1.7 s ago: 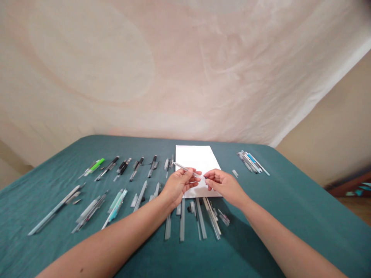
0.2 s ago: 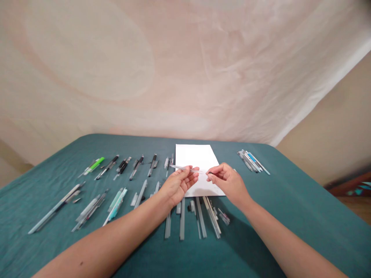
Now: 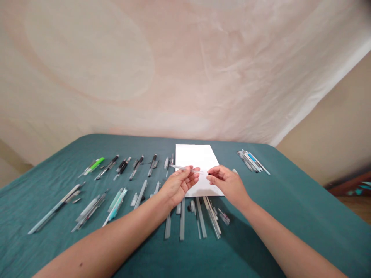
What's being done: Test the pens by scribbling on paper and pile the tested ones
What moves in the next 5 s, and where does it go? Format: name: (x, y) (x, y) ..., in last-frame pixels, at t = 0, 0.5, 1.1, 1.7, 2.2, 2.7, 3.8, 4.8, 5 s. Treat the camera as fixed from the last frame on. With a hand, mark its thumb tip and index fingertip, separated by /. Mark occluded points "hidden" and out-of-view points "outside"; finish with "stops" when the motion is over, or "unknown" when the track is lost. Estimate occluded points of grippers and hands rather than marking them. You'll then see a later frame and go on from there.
right hand: (209, 178)/(209, 175) (208, 179)/(208, 176) (208, 179)/(208, 176) (208, 178)/(207, 177) (207, 180)/(207, 179) (207, 181)/(209, 184) stops

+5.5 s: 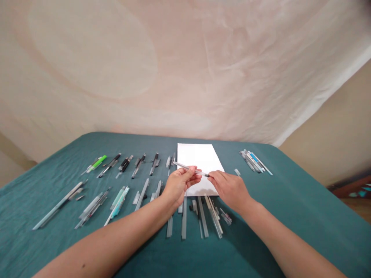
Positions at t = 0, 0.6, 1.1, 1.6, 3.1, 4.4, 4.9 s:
clear pen with black end: (192, 170) (193, 171) (193, 170) (194, 169) (205, 180) (244, 194) (244, 196)
small black end plug: (208, 175) (209, 177) (209, 176) (210, 175) (221, 190) (263, 198) (263, 199)
left hand: (196, 169)/(197, 169) (198, 171)/(199, 171) (197, 170)/(199, 170) (195, 168)/(197, 169) (204, 175)/(208, 180) (218, 215)/(219, 200) unknown
right hand: (212, 180)/(211, 181) (213, 180)/(214, 187) (213, 180)/(211, 182) (213, 180)/(213, 182) (207, 186)/(202, 171) (230, 191)/(233, 195) (231, 193)/(233, 196)

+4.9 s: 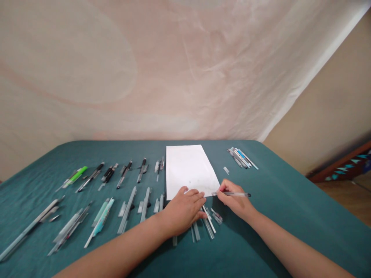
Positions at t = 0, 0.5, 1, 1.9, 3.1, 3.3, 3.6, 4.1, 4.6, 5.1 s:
clear pen with black end: (232, 194) (232, 193) (232, 193) (234, 192) (211, 204) (200, 199) (196, 200) (200, 200) (200, 194) (199, 194)
clear pen cap: (227, 170) (227, 170) (227, 170) (227, 170) (227, 170) (227, 170) (224, 169) (217, 174) (213, 179) (212, 185)
small black end plug: (249, 195) (249, 193) (250, 193) (251, 192) (227, 224) hidden hidden hidden hidden hidden
right hand: (220, 193)/(222, 195) (220, 191)/(222, 194) (220, 192)/(223, 195) (222, 192)/(224, 195) (212, 211)/(200, 195) (220, 186)/(213, 176) (226, 171)/(223, 170) (221, 172)/(216, 171) (215, 176)/(211, 175) (212, 185)/(211, 184)

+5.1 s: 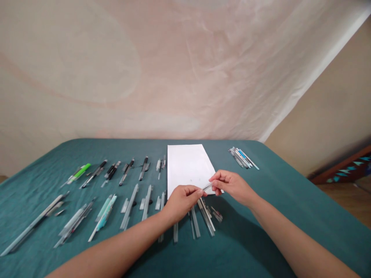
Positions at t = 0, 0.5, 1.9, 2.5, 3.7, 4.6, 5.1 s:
clear pen with black end: (201, 192) (200, 189) (254, 160) stops
clear pen cap: (213, 183) (212, 178) (247, 154) stops
thin white pen refill: (208, 214) (208, 214) (208, 214) (208, 214) hidden (214, 209) (212, 207)
clear pen barrel with beige grip: (205, 216) (205, 216) (205, 216) (205, 216) (200, 220) (216, 212) (216, 218)
left hand: (204, 191)/(206, 197) (203, 185)/(206, 192) (194, 191)/(202, 192) (193, 195)/(203, 197) (189, 193)/(198, 191) (200, 200)/(203, 202) (204, 205)/(205, 207)
right hand: (213, 183)/(211, 183) (211, 180)/(210, 176) (263, 167)/(264, 168) (232, 176)/(231, 178) (202, 220)/(197, 217) (223, 204)/(220, 206) (220, 209)/(220, 211)

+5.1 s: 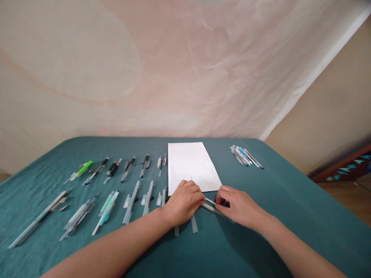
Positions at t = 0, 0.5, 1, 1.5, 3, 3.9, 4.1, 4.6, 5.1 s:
thin white pen refill: (212, 202) (212, 191) (211, 193) (212, 191) (220, 191) (212, 183) (212, 186) stops
left hand: (204, 201)/(205, 203) (201, 195)/(203, 196) (199, 190)/(201, 192) (197, 190)/(199, 189) (201, 193)/(204, 192) (200, 180)/(200, 180) (196, 177)/(197, 176) (200, 180)/(199, 179) (199, 179)/(199, 179)
right hand: (220, 205)/(220, 206) (224, 192)/(223, 194) (215, 202)/(217, 204) (215, 199)/(216, 199) (228, 196)/(229, 197) (219, 186)/(215, 191) (217, 189)/(213, 193) stops

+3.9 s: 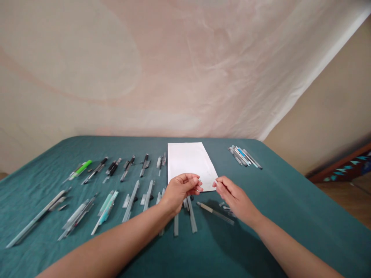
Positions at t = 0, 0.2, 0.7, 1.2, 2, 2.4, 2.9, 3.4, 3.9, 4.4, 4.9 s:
thin white pen refill: (212, 183) (212, 185) (210, 186) (210, 186) (209, 189) (208, 191) (215, 193) stops
tiny metal pen part: hidden hidden hidden hidden hidden hidden (222, 204) (222, 202) (214, 198) (208, 189) (209, 190)
left hand: (199, 180)/(199, 180) (196, 177)/(196, 176) (199, 179)/(199, 179) (199, 179)/(199, 179) (204, 186)/(203, 184) (207, 195)/(208, 191) (208, 203)/(209, 205) (207, 203)/(209, 206) (213, 207)/(214, 197) (207, 187)/(204, 186) (206, 188)/(204, 187)
right hand: (219, 186)/(214, 190) (217, 189)/(213, 193) (216, 190)/(211, 194) (217, 190)/(212, 194) (215, 191)/(213, 195) (215, 192)/(214, 196) (227, 194)/(228, 196) (226, 204)/(224, 204) (220, 202)/(219, 203) (225, 206)/(225, 203) (221, 197)/(219, 200)

